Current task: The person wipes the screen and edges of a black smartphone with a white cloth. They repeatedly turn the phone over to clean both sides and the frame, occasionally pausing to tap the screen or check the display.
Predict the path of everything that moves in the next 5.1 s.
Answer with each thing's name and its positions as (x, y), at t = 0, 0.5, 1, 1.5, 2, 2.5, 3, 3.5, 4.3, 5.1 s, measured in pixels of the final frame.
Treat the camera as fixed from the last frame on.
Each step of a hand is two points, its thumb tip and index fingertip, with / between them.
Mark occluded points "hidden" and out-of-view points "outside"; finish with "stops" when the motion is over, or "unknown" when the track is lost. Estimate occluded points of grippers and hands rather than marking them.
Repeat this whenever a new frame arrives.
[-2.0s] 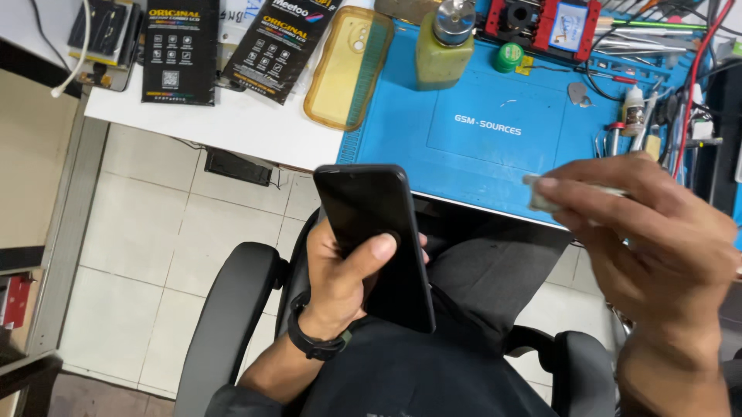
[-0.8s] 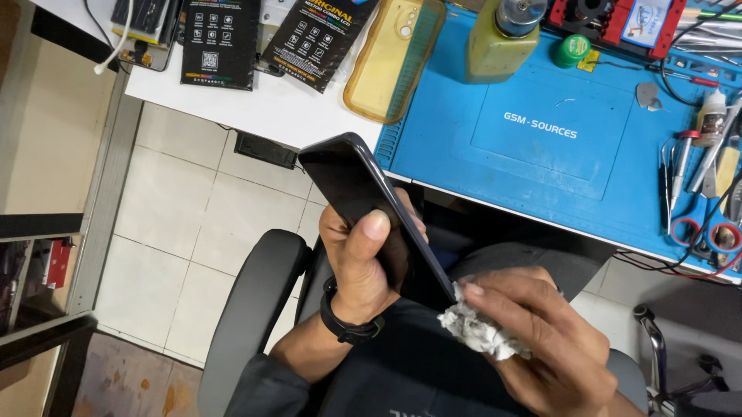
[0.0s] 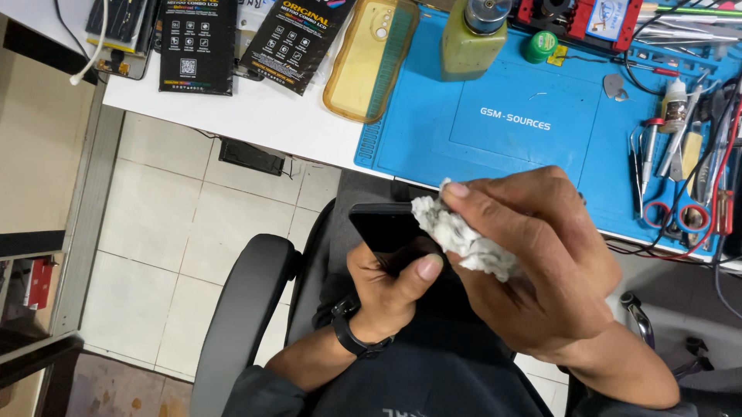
black smartphone: (394, 237) (411, 245) (389, 181) (403, 178) (390, 191) (397, 200) (370, 186) (386, 173) (413, 176) (457, 222)
crumpled white cloth: (459, 236) (463, 221) (499, 247) (421, 302) (605, 177) (453, 223) (457, 240) (457, 234) (448, 256) (504, 117)
left hand: (434, 262)/(427, 259) (431, 255)/(416, 263) (343, 158)/(398, 126) (350, 156)/(395, 121) (342, 168)/(381, 115) (354, 199)/(395, 135) (324, 179)/(374, 131) (340, 149)/(386, 104) (370, 143)/(440, 112) (432, 195)/(436, 134)
right hand: (455, 239)/(465, 202) (453, 229)/(461, 201) (480, 248)/(494, 229) (427, 299)/(450, 291) (585, 192)/(589, 165) (466, 246)/(469, 219) (470, 248)/(474, 222) (461, 261)/(468, 238) (460, 274)/(464, 242) (500, 128)/(514, 122)

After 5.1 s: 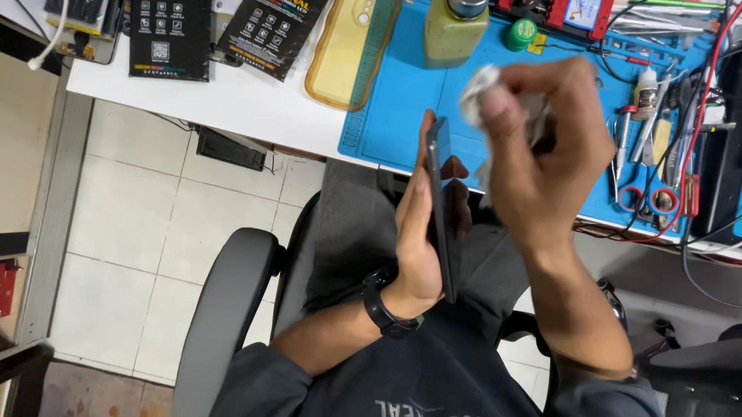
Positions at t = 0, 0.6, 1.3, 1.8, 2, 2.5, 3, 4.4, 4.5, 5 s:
black smartphone: (445, 208) (420, 190) (420, 191) (430, 243) (443, 223) (438, 228) (382, 198) (401, 198) (406, 207) (414, 231)
crumpled white cloth: (492, 102) (494, 152) (428, 214) (437, 182) (448, 152) (475, 75) outside hidden hidden hidden
left hand: (420, 182)/(424, 122) (393, 161)/(403, 112) (400, 200)/(398, 135) (425, 200)/(455, 180) (424, 191)/(464, 160) (417, 203)/(454, 173) (352, 161)/(419, 141) (356, 179)/(405, 173) (366, 186)/(405, 180) (373, 198)/(426, 184)
right hand: (488, 112)/(501, 107) (506, 172)/(494, 158) (432, 239)/(445, 222) (442, 216)/(435, 192) (429, 298)/(399, 277) (426, 311)/(380, 280) (512, 25)/outside (412, 295)/(374, 271) (435, 243)/(403, 220) (441, 240)/(399, 217)

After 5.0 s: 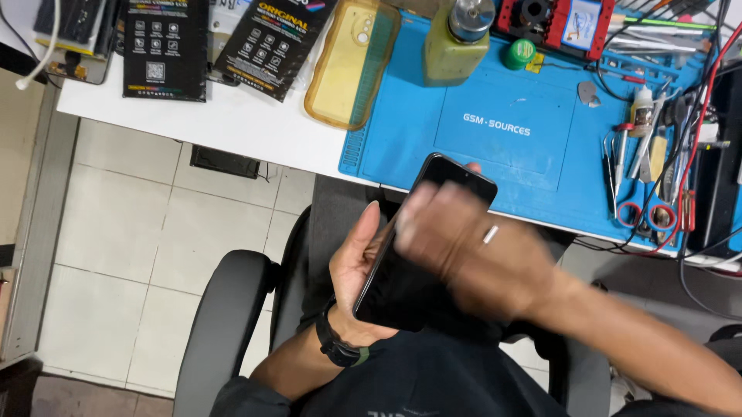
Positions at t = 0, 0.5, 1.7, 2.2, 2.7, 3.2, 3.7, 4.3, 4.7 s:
black smartphone: (417, 249) (424, 254) (395, 224) (391, 205) (408, 213) (422, 238) (430, 237) (450, 289) (450, 247)
crumpled white cloth: hidden hidden hidden hidden (588, 261) (571, 252) (439, 314) (473, 242) (419, 306)
left hand: (375, 216)/(428, 201) (364, 206)/(447, 189) (349, 228)/(406, 205) (343, 211)/(394, 174) (359, 188)/(439, 161) (365, 213)/(471, 216) (371, 221)/(460, 187) (425, 272)/(474, 247) (347, 223)/(441, 224)
right hand: (446, 260)/(404, 239) (445, 228)/(401, 216) (427, 340)/(389, 309) (422, 346)/(400, 317) (608, 296)/(602, 288) (586, 277)/(586, 273) (469, 355)/(459, 331) (506, 296)/(470, 262) (445, 377)/(398, 352)

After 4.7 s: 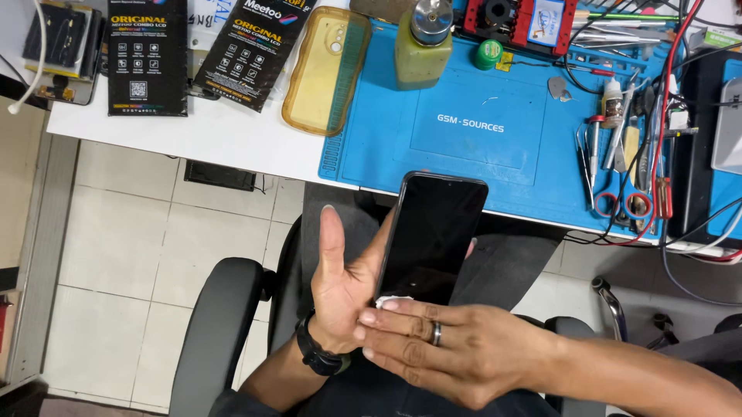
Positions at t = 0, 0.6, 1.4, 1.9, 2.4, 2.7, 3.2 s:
black smartphone: (428, 246) (423, 259) (385, 220) (365, 196) (334, 180) (353, 206) (379, 237)
crumpled white cloth: (392, 302) hidden hidden hidden (424, 216) (490, 218) (488, 240)
left hand: (328, 227)/(417, 223) (354, 212)/(425, 192) (360, 221)/(381, 171) (337, 192)/(359, 148) (290, 177)/(333, 126) (277, 183)/(382, 164) (321, 203)/(428, 197)
right hand: (418, 371)/(373, 349) (433, 235)/(395, 224) (431, 269)/(392, 250) (434, 262)/(397, 246) (450, 261)/(425, 239) (512, 233)/(504, 224) (503, 262)/(503, 254)

